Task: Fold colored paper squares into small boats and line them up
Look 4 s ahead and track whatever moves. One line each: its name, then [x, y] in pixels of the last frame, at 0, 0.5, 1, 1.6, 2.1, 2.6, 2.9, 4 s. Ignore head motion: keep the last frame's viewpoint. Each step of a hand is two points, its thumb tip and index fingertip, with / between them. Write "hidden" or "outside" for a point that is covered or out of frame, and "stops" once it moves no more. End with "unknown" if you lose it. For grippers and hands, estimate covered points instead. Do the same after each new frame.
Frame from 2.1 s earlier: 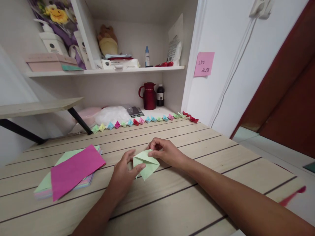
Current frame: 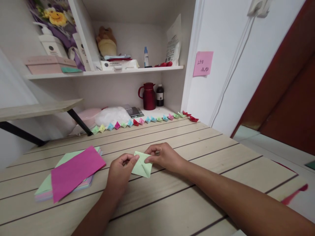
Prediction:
light green folded paper: [142, 165] [140, 156] [145, 157] [145, 162] [144, 160] [144, 161] [144, 160] [149, 160]
left hand: [140, 157]/[139, 162] [146, 161]/[145, 157] [136, 161]/[140, 163] [139, 170]/[144, 172] [138, 162]/[137, 169] [139, 162]/[134, 169] [136, 162]/[140, 154] [142, 165]/[148, 162]
right hand: [144, 162]/[145, 159] [145, 155]/[149, 157] [145, 161]/[142, 152] [153, 163]/[149, 165] [150, 160]/[152, 161] [150, 161]/[150, 156] [151, 160]/[145, 159] [157, 161]/[152, 157]

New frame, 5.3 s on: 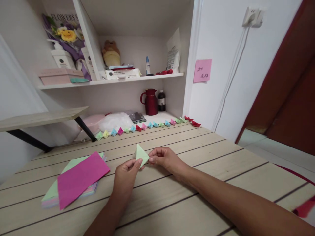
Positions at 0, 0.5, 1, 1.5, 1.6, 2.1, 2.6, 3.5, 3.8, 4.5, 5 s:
light green folded paper: [142, 155] [144, 156] [144, 156] [148, 161] [147, 160] [149, 161] [150, 162] [147, 172] [147, 172] [146, 170] [142, 163]
left hand: [144, 160]/[145, 167] [147, 162]/[147, 170] [142, 162]/[139, 153] [145, 161]/[151, 162] [145, 161]/[153, 163] [148, 162]/[152, 161] [148, 164]/[153, 159] [147, 162]/[149, 174] [147, 162]/[148, 176] [146, 170]/[147, 176] [135, 166]/[139, 162]
right hand: [148, 161]/[149, 159] [149, 164]/[148, 152] [147, 162]/[152, 162] [150, 159]/[151, 159] [151, 158]/[151, 160] [150, 161]/[151, 162] [152, 161]/[152, 162] [149, 168]/[151, 169] [149, 168]/[151, 169] [148, 167]/[151, 168] [143, 175]/[147, 160]

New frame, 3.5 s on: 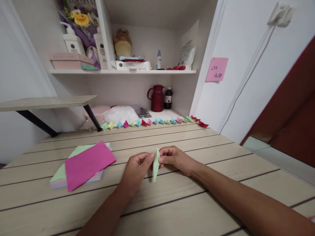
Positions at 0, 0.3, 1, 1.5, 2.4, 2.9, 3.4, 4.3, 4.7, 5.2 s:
light green folded paper: [156, 165] [156, 164] [154, 162] [150, 155] [152, 153] [154, 159] [153, 163] [153, 164] [155, 166] [157, 168]
left hand: [158, 154]/[158, 167] [158, 154]/[157, 168] [154, 163]/[154, 168] [142, 158]/[147, 155] [147, 157]/[148, 153] [143, 161]/[148, 161] [145, 164]/[147, 165] [143, 163]/[143, 158] [147, 165]/[154, 164] [149, 171]/[155, 168]
right hand: [158, 161]/[159, 162] [158, 160]/[159, 162] [157, 160]/[159, 161] [152, 167]/[156, 153] [155, 164]/[156, 154] [162, 162]/[156, 157] [161, 164]/[157, 161] [165, 167]/[161, 164] [166, 167]/[159, 163] [164, 168]/[160, 163]

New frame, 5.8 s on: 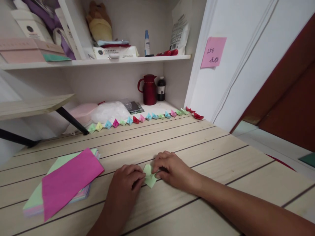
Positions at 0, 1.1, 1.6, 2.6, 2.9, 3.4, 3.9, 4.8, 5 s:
light green folded paper: [150, 176] [150, 178] [149, 177] [150, 174] [150, 175] [147, 174] [147, 175] [147, 172] [146, 164]
left hand: [143, 178]/[146, 179] [143, 172]/[142, 180] [144, 172]/[139, 178] [140, 172]/[144, 167] [141, 173]/[144, 171] [140, 175]/[138, 172] [141, 176]/[140, 174] [144, 177]/[143, 162] [146, 172]/[136, 154]
right hand: [157, 175]/[154, 175] [153, 169]/[155, 173] [151, 168]/[154, 171] [154, 166]/[152, 162] [160, 166]/[151, 170] [156, 176]/[153, 175] [151, 168]/[146, 163] [148, 169]/[152, 168] [149, 160]/[154, 159]

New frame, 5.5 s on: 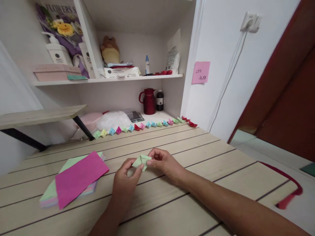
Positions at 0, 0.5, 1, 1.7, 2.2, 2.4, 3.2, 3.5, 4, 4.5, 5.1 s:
light green folded paper: [142, 161] [141, 163] [150, 164] [144, 172] [145, 170] [148, 172] [148, 172] [148, 173] [147, 172] [147, 168] [150, 167]
left hand: [142, 165]/[141, 164] [143, 165]/[142, 167] [146, 169]/[147, 170] [141, 177]/[140, 165] [138, 177]/[136, 173] [144, 180]/[148, 174] [142, 181]/[146, 169] [142, 179]/[147, 178] [145, 180]/[145, 177] [143, 176]/[145, 174] [147, 173]/[148, 175]
right hand: [146, 163]/[150, 161] [145, 168]/[149, 169] [149, 164]/[150, 167] [154, 174]/[152, 175] [155, 174]/[155, 176] [154, 175]/[155, 175] [157, 176]/[147, 176] [155, 176]/[151, 179] [154, 170]/[151, 169] [152, 174]/[151, 168] [153, 171]/[153, 170]

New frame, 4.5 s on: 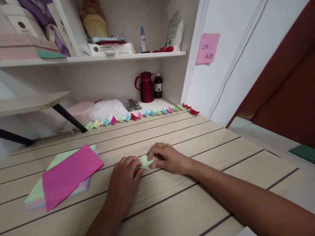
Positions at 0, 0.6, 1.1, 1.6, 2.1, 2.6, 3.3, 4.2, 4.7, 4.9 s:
light green folded paper: [145, 161] [148, 160] [148, 159] [149, 164] [150, 164] [151, 164] [152, 162] [156, 165] [155, 166] [154, 163]
left hand: [141, 169]/[143, 168] [145, 167]/[146, 169] [142, 162]/[143, 164] [143, 164]/[142, 172] [146, 165]/[143, 170] [147, 169]/[146, 173] [147, 161]/[144, 168] [160, 179]/[154, 158] [156, 177]/[154, 160] [148, 170]/[152, 158]
right hand: [151, 167]/[149, 161] [152, 164]/[152, 163] [151, 164]/[153, 162] [154, 161]/[154, 163] [154, 162]/[155, 161] [156, 159]/[156, 160] [157, 160]/[150, 157] [173, 172]/[161, 164] [171, 172]/[163, 170] [164, 156]/[161, 159]

